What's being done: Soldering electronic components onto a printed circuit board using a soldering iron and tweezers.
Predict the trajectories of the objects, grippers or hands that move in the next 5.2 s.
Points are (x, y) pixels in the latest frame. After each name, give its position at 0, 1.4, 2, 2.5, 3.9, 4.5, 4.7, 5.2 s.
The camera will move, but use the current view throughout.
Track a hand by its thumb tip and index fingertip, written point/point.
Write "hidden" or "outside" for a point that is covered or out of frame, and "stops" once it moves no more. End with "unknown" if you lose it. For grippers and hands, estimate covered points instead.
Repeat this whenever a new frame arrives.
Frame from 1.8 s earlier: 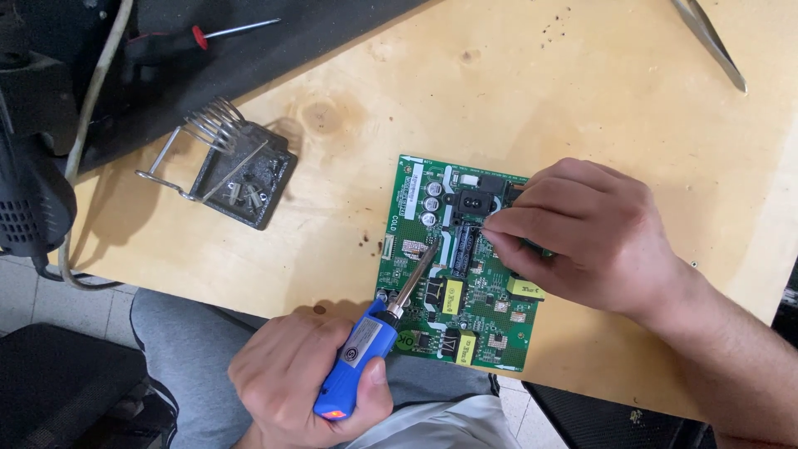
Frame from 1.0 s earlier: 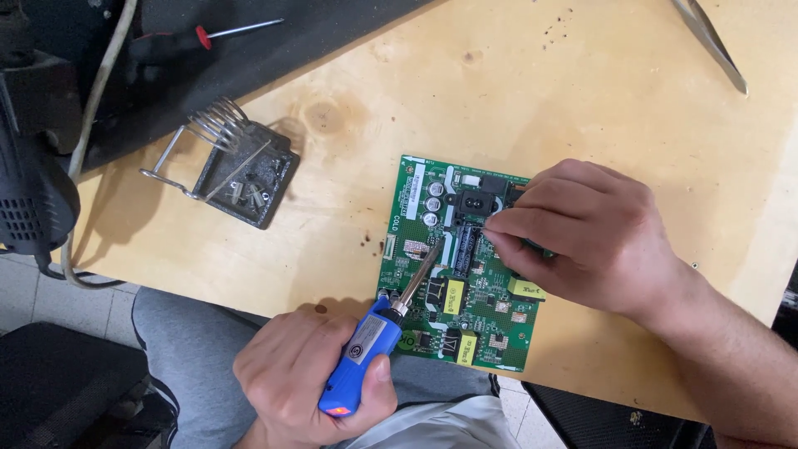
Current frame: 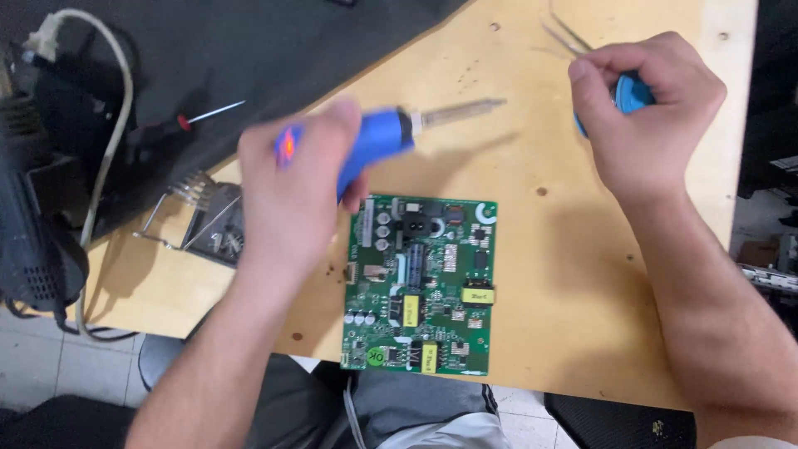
blue soldering iron: (374, 137) (314, 377) (327, 366) stops
blue spool of solder wire: (620, 100) hidden hidden hidden hidden hidden hidden (481, 254)
left hand: (349, 102)/(354, 181) (316, 380)/(328, 353) (334, 367)/(330, 353) (337, 370)/(331, 355) (342, 369)/(338, 354) (341, 369)/(334, 355) (336, 376)/(326, 354) (344, 374)/(326, 362)
right hand: (586, 61)/(586, 71) (428, 253)/(440, 267) (428, 249)/(439, 261) (425, 246)/(437, 262) (428, 243)/(441, 255) (428, 245)/(439, 255) (430, 240)/(444, 252) (440, 234)/(454, 245)

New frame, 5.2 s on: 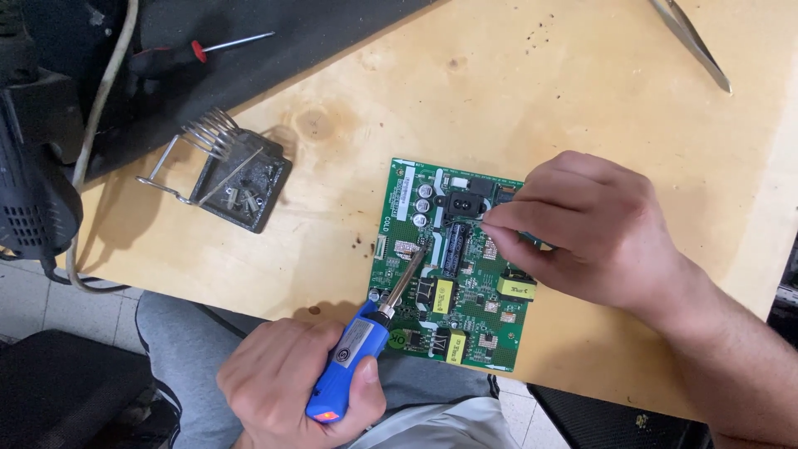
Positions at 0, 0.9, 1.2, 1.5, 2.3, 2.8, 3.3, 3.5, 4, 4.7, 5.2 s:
blue soldering iron: (355, 345) (357, 342) (359, 341) (357, 344) (358, 344) (397, 254) outside outside (319, 344) (352, 349) (352, 347)
blue spool of solder wire: (531, 239) (530, 240) (531, 241) (532, 241) (606, 174) (654, 131) (700, 72) (699, 74) (573, 204) hidden hidden
left hand: (369, 359)/(346, 340) (373, 354)/(346, 338) (373, 354)/(347, 333) (373, 360)/(349, 342) (375, 359)/(346, 334) (419, 266)/(399, 239) outside/(449, 23) outside/(438, 12) (326, 367)/(326, 324) (365, 357)/(346, 342) (365, 355)/(350, 334)
right hand: (486, 212)/(500, 227) (483, 214)/(495, 226) (482, 213)/(497, 226) (484, 214)/(498, 227) (487, 213)/(496, 225) (592, 89)/(593, 109) (663, 25)/(667, 33) (664, 26)/(666, 33) (512, 194)/(521, 194) (474, 222)/(484, 247) (474, 222)/(481, 243)

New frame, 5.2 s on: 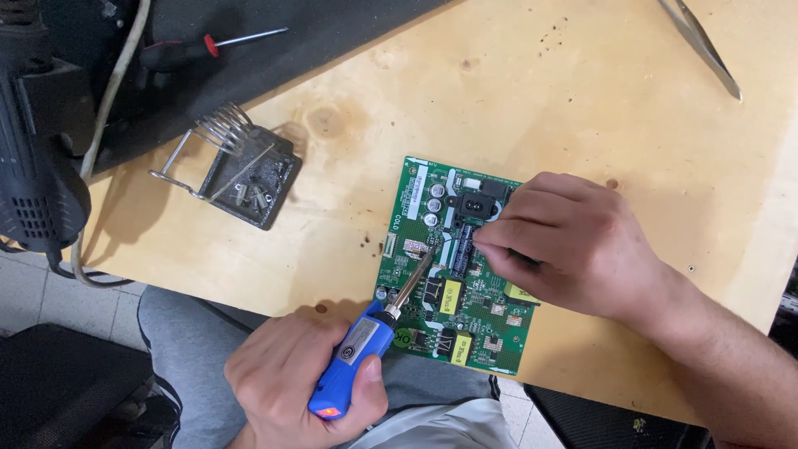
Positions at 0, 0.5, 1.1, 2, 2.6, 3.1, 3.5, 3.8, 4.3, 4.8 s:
blue soldering iron: (360, 345) (362, 346) (363, 345) (366, 349) (364, 351) (364, 350) (364, 360) (378, 361) (449, 27) (448, 22)
blue spool of solder wire: hidden hidden hidden hidden hidden hidden hidden (607, 177) (702, 66) (694, 67)
left hand: (374, 354)/(358, 333) (376, 354)/(359, 335) (377, 355)/(359, 328) (381, 357)/(365, 338) (380, 359)/(369, 331) (378, 360)/(365, 331) (378, 371)/(356, 355) (396, 382)/(367, 350) outside/(435, 43) outside/(442, 43)
right hand: (483, 223)/(490, 244) (479, 225)/(488, 244) (480, 224)/(489, 245) (491, 215)/(497, 241) (486, 222)/(495, 244) (488, 215)/(494, 244) (488, 215)/(498, 237) (541, 155)/(553, 165) (670, 26)/(675, 30) (664, 25)/(669, 26)

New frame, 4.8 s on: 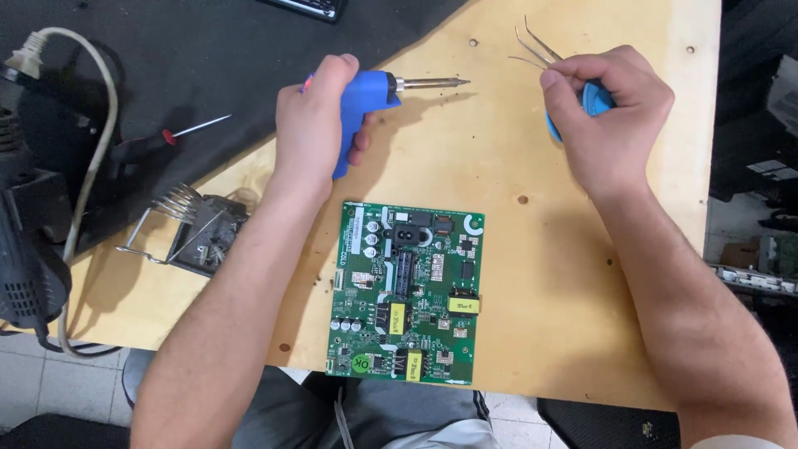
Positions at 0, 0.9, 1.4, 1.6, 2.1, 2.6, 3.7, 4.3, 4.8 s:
blue soldering iron: (363, 96) (204, 440) outside outside outside (247, 446) (232, 440) (225, 438) outside
blue spool of solder wire: (583, 104) (517, 178) (499, 254) (505, 283) (532, 244) (559, 213) (567, 196) (562, 196) (561, 195)
left hand: (350, 64)/(362, 112) (236, 444)/(212, 406) outside/(259, 424) outside/(270, 435) outside/(271, 435) outside/(267, 418) outside/(259, 427) outside/(248, 415) (126, 434)/outside
right hand: (553, 73)/(556, 74) (475, 156)/(477, 162) (452, 242)/(468, 235) (469, 263)/(478, 261) (487, 223)/(497, 226) (517, 189)/(522, 198) (535, 174)/(535, 181) (527, 176)/(529, 181) (527, 181)/(530, 173)

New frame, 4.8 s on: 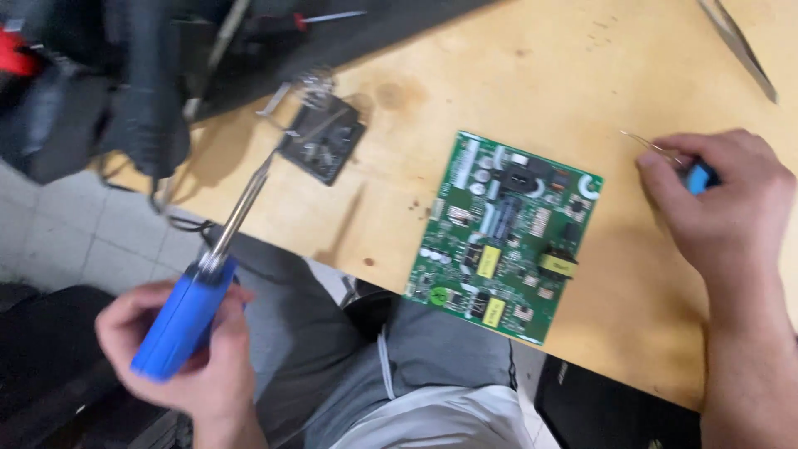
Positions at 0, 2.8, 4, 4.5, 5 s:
blue soldering iron: (194, 303) outside outside outside hidden
blue spool of solder wire: (694, 176) (710, 186) stops
soldering iron stand with metal coil: (320, 131) (164, 274) outside outside hidden
left hand: (224, 296)/(167, 296) outside outside outside (79, 253)/(128, 254)
right hand: (654, 155)/(661, 146) (172, 313)/(198, 211) outside (329, 409)/(343, 384) outside

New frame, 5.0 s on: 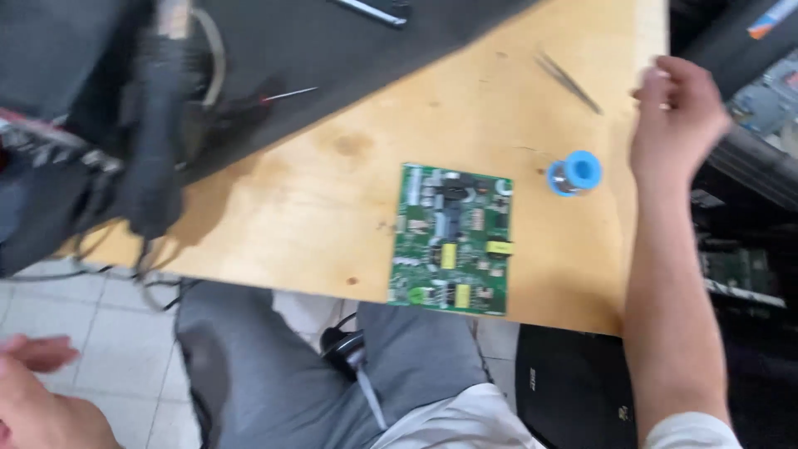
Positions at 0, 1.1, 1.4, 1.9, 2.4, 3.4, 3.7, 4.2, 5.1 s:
curved metal tweezers: (570, 82) (544, 121) (536, 134) (559, 146) (554, 138) (530, 191) (542, 219) (550, 218) (588, 168)
left hand: (9, 355)/(64, 349) (263, 209)/(251, 261) (288, 200)/(280, 248) (286, 197)/(283, 242) (285, 195)/(285, 238) (277, 201)/(276, 244) (274, 201)/(274, 245) (270, 207)/(269, 249) (261, 212)/(264, 252)
right hand: (651, 81)/(645, 69) (620, 121)/(614, 138) (553, 154)/(568, 142) (571, 164)/(586, 145) (583, 152)/(586, 135) (514, 217)/(517, 194) (503, 252)/(508, 226) (501, 248)/(508, 222) (537, 197)/(556, 187)

